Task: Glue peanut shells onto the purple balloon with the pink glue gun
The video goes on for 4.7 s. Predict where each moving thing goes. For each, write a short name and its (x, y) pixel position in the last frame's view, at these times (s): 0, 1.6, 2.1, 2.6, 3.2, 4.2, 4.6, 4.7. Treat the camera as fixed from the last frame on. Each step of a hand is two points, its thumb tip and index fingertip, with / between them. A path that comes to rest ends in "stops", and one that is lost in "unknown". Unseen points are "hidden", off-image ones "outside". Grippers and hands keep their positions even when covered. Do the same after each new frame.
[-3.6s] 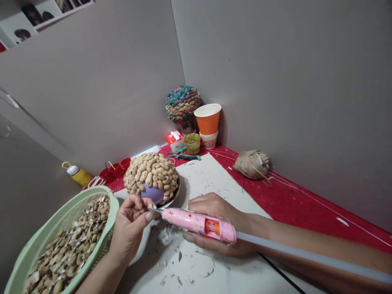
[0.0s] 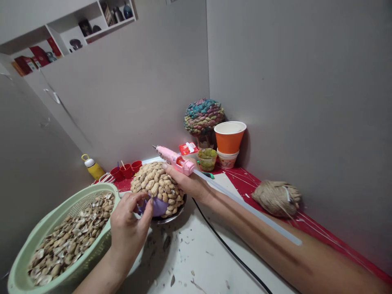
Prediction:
left hand: (150, 201)/(149, 198) (150, 202)/(152, 195) (150, 202)/(153, 196) (148, 198)/(149, 194) (144, 198)/(147, 193) (143, 199)/(132, 180) stops

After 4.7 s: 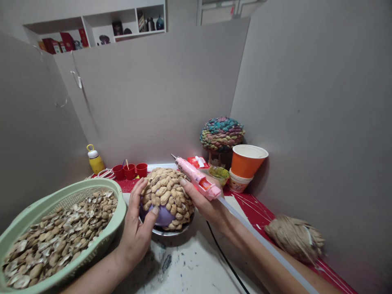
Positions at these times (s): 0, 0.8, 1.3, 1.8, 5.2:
pink glue gun: (197, 177) (197, 177) (197, 178) (197, 177) (238, 220)
purple balloon covered in peanut shells: (167, 199) (167, 199) (167, 198) (167, 199) (164, 223)
left hand: (152, 204)/(146, 181) (154, 204)/(151, 185) (155, 199)/(152, 184) (154, 198)/(151, 184) (183, 277)/(201, 275)
right hand: (182, 180)/(189, 189) (182, 179)/(185, 187) (182, 179)/(186, 188) (182, 179)/(189, 188) (218, 218)/(222, 230)

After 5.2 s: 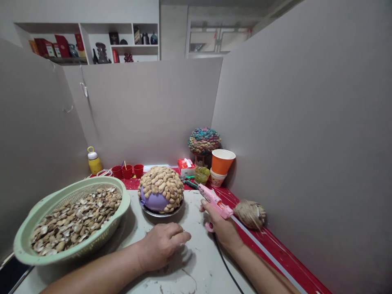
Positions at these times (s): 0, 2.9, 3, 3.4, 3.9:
pink glue gun: (215, 202) hidden hidden (210, 204) (231, 221)
peanut shell: hidden hidden hidden (108, 179) (162, 218)
left hand: (177, 243)/(190, 239) (114, 184)/(113, 180) (116, 185)/(115, 181) (116, 180)/(115, 178) (169, 219)/(162, 211)

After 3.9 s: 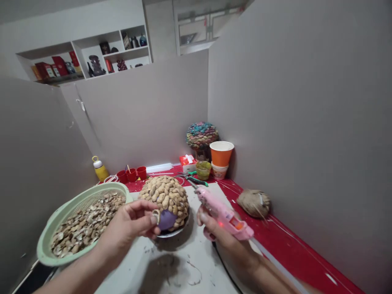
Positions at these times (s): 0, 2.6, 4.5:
peanut shell: (156, 216) outside hidden
left hand: (161, 216)/(158, 210) outside (193, 291)/outside

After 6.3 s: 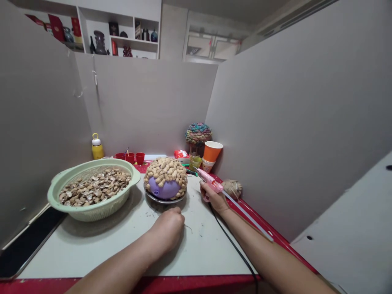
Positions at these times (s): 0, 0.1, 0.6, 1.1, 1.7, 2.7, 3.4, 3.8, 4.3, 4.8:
pink glue gun: (209, 180) (209, 180) (209, 179) (212, 169) (196, 189) (188, 187) (189, 193) (183, 202) (182, 202) (181, 197)
peanut shell: hidden hidden hidden (180, 227) (171, 190) (180, 195) (159, 184) (155, 187) (155, 187) (152, 184)
right hand: (199, 181)/(200, 188) (199, 181)/(201, 190) (199, 180)/(202, 190) (200, 168)/(200, 179) (184, 195)/(182, 196) (179, 191)/(182, 195) (179, 198)/(187, 202) (173, 206)/(183, 208) (174, 206)/(184, 208) (174, 203)/(185, 205)

